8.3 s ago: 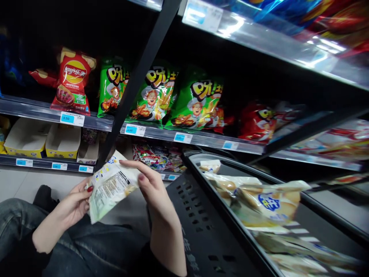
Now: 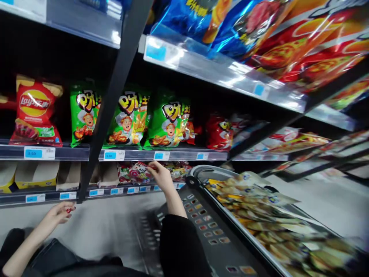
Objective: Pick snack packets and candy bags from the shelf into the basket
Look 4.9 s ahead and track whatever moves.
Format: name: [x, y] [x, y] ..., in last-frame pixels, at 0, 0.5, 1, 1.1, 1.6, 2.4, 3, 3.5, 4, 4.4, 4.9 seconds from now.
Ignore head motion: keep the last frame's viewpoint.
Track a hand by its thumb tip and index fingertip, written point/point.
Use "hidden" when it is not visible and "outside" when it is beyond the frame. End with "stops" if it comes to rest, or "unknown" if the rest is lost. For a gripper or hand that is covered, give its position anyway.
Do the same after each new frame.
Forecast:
red and white QQ lychee candy bag: hidden [91, 230] [87, 258] outside [82, 259] [86, 252] outside outside outside outside [72, 246]
left hand: [72, 207]/[74, 205] [87, 257]/[90, 248] outside/[92, 274] outside/[99, 272] [75, 274]/[73, 236] outside/[83, 241] outside outside outside outside [69, 259]/[77, 231]
right hand: [146, 168]/[146, 169] [99, 194]/[101, 195] [95, 214]/[95, 210] [92, 238]/[94, 231] [113, 236]/[94, 205] [94, 203]/[93, 203] [102, 219]/[103, 219] outside/[101, 265] [94, 228]/[99, 233] [96, 213]/[99, 218] [112, 186]/[110, 192]

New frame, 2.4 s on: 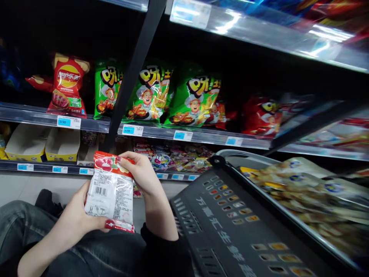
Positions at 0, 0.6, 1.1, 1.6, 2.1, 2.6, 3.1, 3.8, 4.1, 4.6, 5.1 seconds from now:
red and white QQ lychee candy bag: [111, 192] [119, 202] [108, 228] [113, 209] [117, 206] [98, 192] [89, 182] [95, 201] [94, 203] [97, 213] [97, 213]
red and white QQ lychee candy bag: [137, 191] [137, 191] [137, 191] [137, 191] [137, 191] [137, 191] [129, 187] [72, 173] [84, 175] [98, 178] [104, 184]
left hand: [113, 222]/[108, 186] [120, 241]/[118, 207] [91, 245]/[111, 234] [100, 236]/[119, 225] [98, 229]/[119, 221] [96, 198]/[101, 184] [90, 180]/[77, 157] [100, 193]/[100, 184] [97, 196]/[97, 192] [98, 200]/[94, 207] [103, 204]/[104, 197]
right hand: [117, 159]/[116, 161] [127, 161]/[127, 164] [140, 201]/[127, 185] [119, 171]/[123, 176] [119, 166]/[121, 171] [131, 160]/[128, 166] [134, 176]/[132, 175] [108, 156]/[109, 155] [109, 165]/[114, 162] [116, 158]/[121, 160] [122, 167]/[123, 166]

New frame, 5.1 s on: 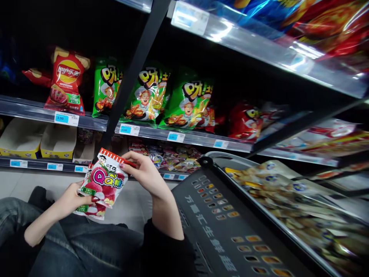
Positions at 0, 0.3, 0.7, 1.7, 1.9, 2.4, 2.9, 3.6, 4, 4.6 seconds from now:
red and white QQ lychee candy bag: [92, 209] [93, 211] [100, 222] [96, 217] [96, 219] [94, 214] [98, 226] [96, 246] [102, 216] [100, 227]
red and white QQ lychee candy bag: [105, 178] [103, 188] [111, 192] [106, 180] [104, 182] [108, 185] [111, 184] [116, 201] [104, 194] [112, 187]
left hand: [98, 200]/[99, 194] [100, 212]/[102, 203] [92, 211]/[100, 201] [103, 202]/[104, 200] [104, 203]/[105, 200] [100, 203]/[102, 199] [103, 211]/[105, 207] [89, 214]/[96, 202] [91, 198]/[97, 193] [103, 209]/[105, 215]
right hand: [119, 165]/[119, 163] [118, 174]/[118, 177] [112, 166]/[119, 175] [117, 161]/[114, 160] [112, 161]/[110, 161] [124, 165]/[122, 164] [124, 160]/[120, 159] [145, 174]/[129, 169] [122, 174]/[126, 178] [117, 165]/[117, 167]

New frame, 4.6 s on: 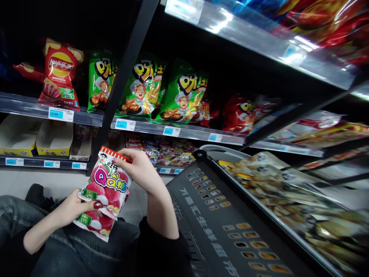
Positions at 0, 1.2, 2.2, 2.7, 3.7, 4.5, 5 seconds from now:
red and white QQ lychee candy bag: [96, 221] [99, 216] [97, 224] [92, 187] [109, 181] hidden hidden
red and white QQ lychee candy bag: [108, 182] [103, 191] [108, 185] [94, 218] [96, 195] [94, 203] [94, 197]
red and white QQ lychee candy bag: hidden hidden hidden hidden hidden [113, 172] [97, 167]
left hand: [99, 203]/[102, 209] [85, 206]/[100, 195] [99, 204]/[102, 202] [78, 179]/[97, 183] [94, 192]/[98, 182] [97, 196]/[99, 188] [95, 185]/[96, 180]
right hand: [113, 159]/[112, 161] [113, 178]/[112, 180] [113, 165]/[115, 166] [105, 181]/[103, 186] [136, 151]/[135, 146] [121, 143]/[118, 147] [107, 154]/[108, 156]

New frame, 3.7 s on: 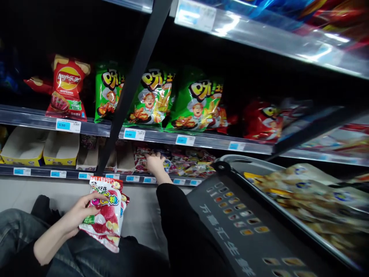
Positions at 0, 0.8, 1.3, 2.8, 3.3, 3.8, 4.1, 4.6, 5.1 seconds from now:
red and white QQ lychee candy bag: [104, 213] [102, 223] [101, 215] [103, 224] [101, 253] [102, 234] [102, 232] [100, 226] [101, 238]
red and white QQ lychee candy bag: hidden [123, 190] [104, 181] [106, 191] [122, 205] [116, 193] [110, 190] [112, 189] [121, 201]
left hand: [102, 209]/[106, 197] [105, 216]/[107, 204] [103, 202]/[104, 195] [106, 210]/[108, 204] [101, 227]/[105, 218] [104, 212]/[103, 214] [103, 209]/[103, 212] [103, 204]/[103, 204] [106, 209]/[106, 210]
right hand: [145, 160]/[144, 155] [132, 157]/[128, 161] [115, 167]/[116, 169] [123, 180]/[121, 186] [123, 180]/[126, 184] [128, 176]/[125, 171] [123, 172]/[120, 171] [124, 172]/[123, 173] [133, 189]/[124, 201]

